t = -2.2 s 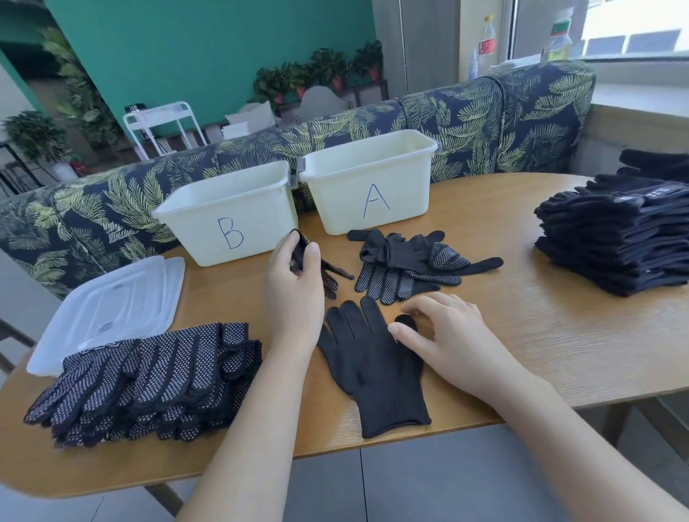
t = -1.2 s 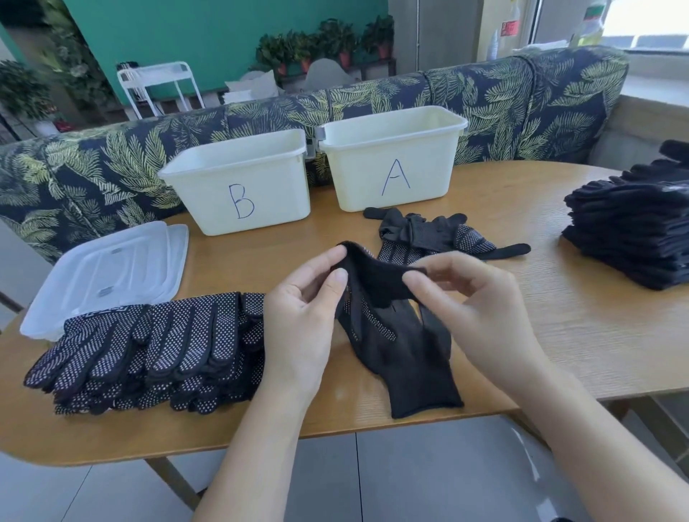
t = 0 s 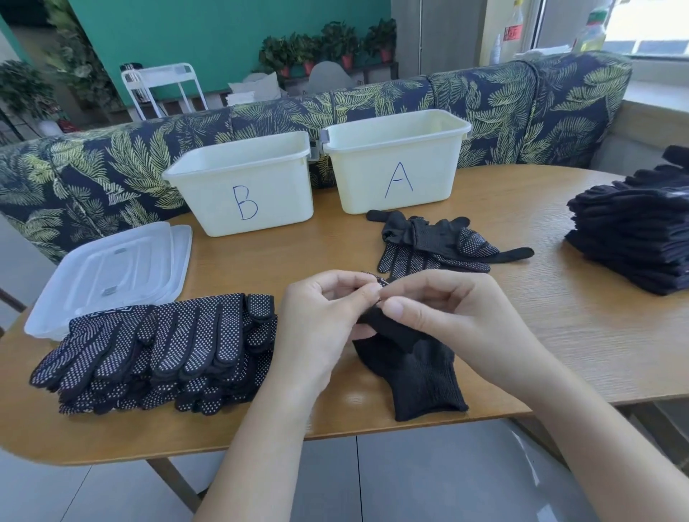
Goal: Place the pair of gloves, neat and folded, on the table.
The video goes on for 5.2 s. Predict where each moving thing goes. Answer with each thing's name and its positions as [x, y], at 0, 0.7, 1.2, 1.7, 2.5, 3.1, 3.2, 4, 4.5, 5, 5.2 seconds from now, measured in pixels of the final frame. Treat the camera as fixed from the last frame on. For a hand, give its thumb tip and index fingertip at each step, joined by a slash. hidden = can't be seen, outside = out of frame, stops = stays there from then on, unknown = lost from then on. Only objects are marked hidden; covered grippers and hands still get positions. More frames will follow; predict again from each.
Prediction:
black dotted glove with logo: [390, 321] [387, 285] [408, 302] [410, 336] [406, 342] [408, 342] [407, 343] [405, 350] [409, 352] stops
left hand: [378, 283]/[380, 284] [365, 277]/[369, 232] [385, 301]/[378, 254] [398, 334]/[383, 282] [397, 351]/[379, 295] [431, 411]/[424, 381] [434, 428]/[425, 383] [405, 401]/[404, 400] [413, 367]/[401, 341] stops
right hand: [394, 308]/[383, 301] [407, 274]/[407, 246] [417, 316]/[422, 257] [417, 357]/[419, 294] [423, 366]/[428, 305] [437, 357]/[436, 315] [437, 357]/[436, 315] [424, 301]/[423, 297] [405, 303]/[406, 298] [405, 294]/[401, 284] [387, 289]/[383, 281]

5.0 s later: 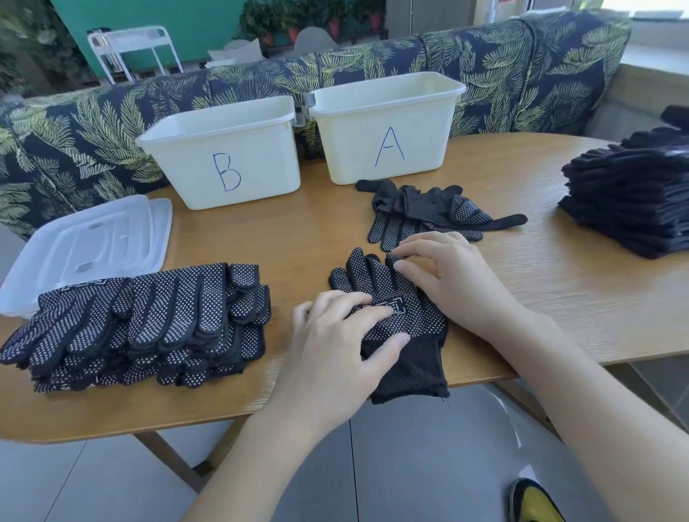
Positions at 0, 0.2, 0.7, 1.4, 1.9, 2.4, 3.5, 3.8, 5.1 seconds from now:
black dotted glove with logo: [401, 320] [402, 319] [401, 323] [394, 325] [392, 325] [393, 326] [387, 324] [392, 324] [397, 303]
left hand: [407, 332]/[394, 309] [407, 331]/[394, 308] [406, 331]/[384, 300] [347, 284]/[345, 264] [336, 275]/[337, 260] [340, 282]/[334, 262] [360, 319]/[376, 300] [384, 362]/[392, 351] [373, 299]/[355, 265]
right hand: [396, 262]/[391, 252] [377, 257]/[374, 249] [372, 266]/[376, 257] [360, 269]/[349, 263] [362, 269]/[350, 262] [361, 275]/[346, 257] [396, 328]/[386, 309] [409, 405]/[406, 358] [402, 272]/[423, 290]

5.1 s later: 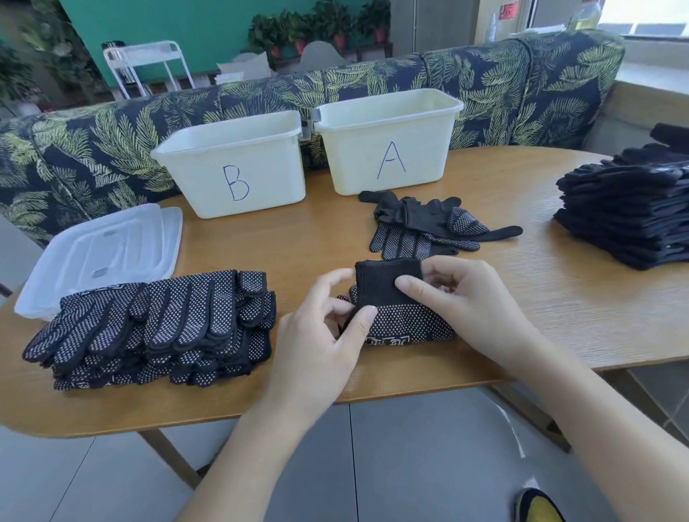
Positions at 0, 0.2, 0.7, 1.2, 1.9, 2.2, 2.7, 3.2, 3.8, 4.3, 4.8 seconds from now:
black dotted glove with logo: [396, 310] [392, 312] [399, 315] [388, 319] [386, 321] [364, 328] [272, 293] [92, 273] [115, 305] [117, 307] [99, 306]
black work glove: [396, 319] [392, 318] [399, 320] [389, 326] [385, 337] [358, 346] [246, 313] [48, 293] [79, 322] [81, 325] hidden
left hand: [374, 306]/[357, 273] [369, 304]/[357, 271] [375, 312]/[380, 304] [390, 351]/[382, 314] [367, 308]/[362, 279] [340, 306]/[316, 260] [230, 301]/[215, 266] [12, 281]/outside [49, 306]/[57, 293] [52, 300]/[60, 290] [187, 230]/[183, 207]
right hand: [401, 281]/[422, 298] [390, 280]/[406, 289] [393, 284]/[406, 267] [403, 339]/[396, 326] [432, 291]/[408, 257] [408, 315]/[383, 292] [266, 309]/[268, 251] [55, 287]/[73, 241] [70, 317]/[103, 277] [77, 308]/[115, 293] [259, 252]/[270, 243]

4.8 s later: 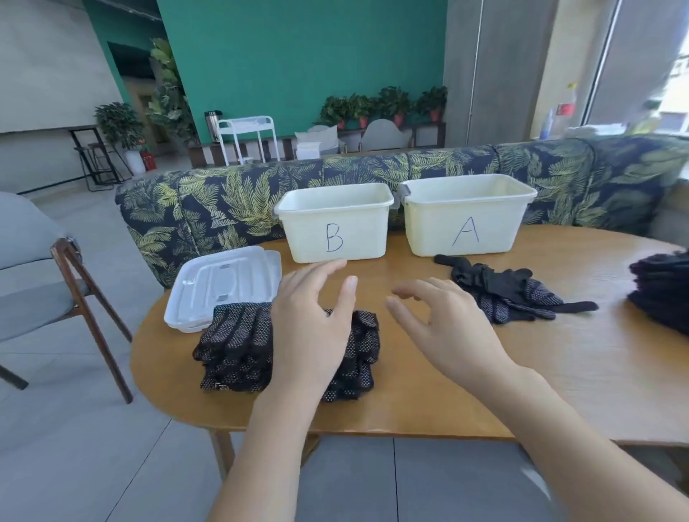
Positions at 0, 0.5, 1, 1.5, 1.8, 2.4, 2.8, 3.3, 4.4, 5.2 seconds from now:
black work glove: [538, 294] [538, 294] [538, 294] [538, 292] [538, 291] [534, 305] [515, 326] [508, 344] [511, 368] [514, 357]
left hand: [350, 276]/[347, 260] [480, 319]/[473, 304] [484, 317]/[477, 304] [482, 320]/[474, 305] [484, 320]/[473, 305] [485, 305]/[457, 285] [484, 313]/[481, 310] [487, 356]/[483, 342] [492, 350]/[493, 344] [496, 384]/[483, 355]
right hand: [391, 298]/[392, 292] [522, 337]/[520, 330] [502, 304]/[500, 290] [486, 311]/[483, 294] [497, 304]/[495, 281] [530, 326]/[518, 308] [525, 352]/[507, 342] [533, 343]/[521, 345] [504, 400]/[497, 370] [510, 406]/[515, 362]

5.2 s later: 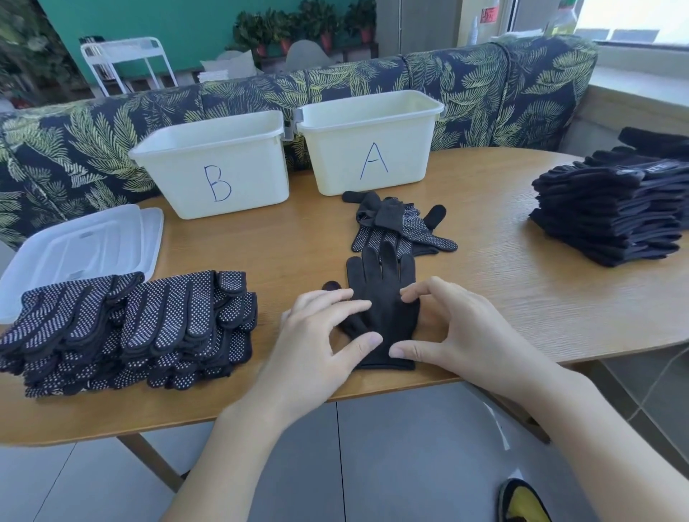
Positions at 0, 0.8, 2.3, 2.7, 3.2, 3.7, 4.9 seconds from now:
black work glove: [401, 223] [401, 223] [409, 200] [419, 169] [403, 157] [381, 223] [419, 241]
left hand: [380, 334]/[372, 302] [377, 339]/[376, 328] [373, 275]/[370, 265] [373, 265]/[370, 251] [352, 234]/[347, 218] [366, 233]/[361, 207] [404, 245]/[408, 234]
right hand: [391, 357]/[403, 305] [404, 333]/[414, 335] [420, 173]/[418, 178] [440, 128]/[436, 132] [428, 111]/[423, 116] [411, 194]/[405, 201] [432, 237]/[425, 225]

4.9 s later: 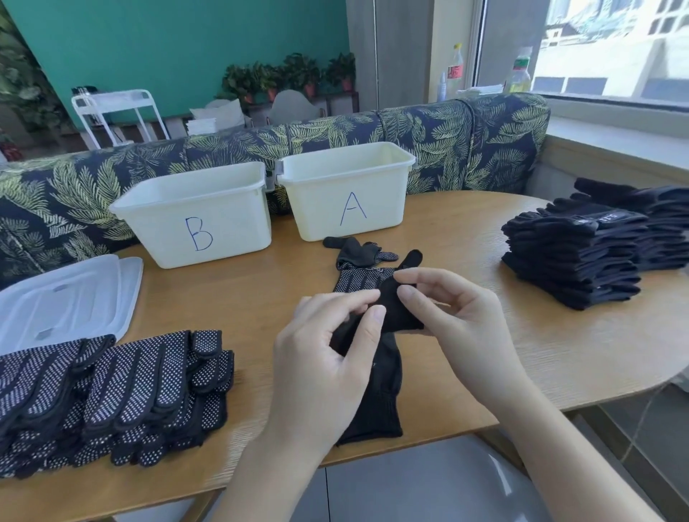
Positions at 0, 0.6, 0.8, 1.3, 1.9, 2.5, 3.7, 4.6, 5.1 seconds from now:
black work glove: [388, 307] [388, 291] [380, 292] [356, 322] [353, 331] [362, 360] [362, 369] [359, 369] [363, 361]
left hand: [376, 307]/[380, 295] [407, 313]/[379, 259] [384, 297]/[362, 255] [338, 292]/[327, 262] [341, 345]/[342, 273] [340, 359]/[336, 310] [318, 353]/[314, 331] [322, 353]/[326, 331] [370, 403]/[375, 388]
right hand: [405, 294]/[397, 283] [403, 282]/[403, 251] [397, 292]/[396, 263] [371, 343]/[369, 302] [378, 304]/[364, 282] [362, 359]/[369, 300] [369, 389]/[372, 333] [370, 389]/[371, 338] [384, 349]/[381, 314]

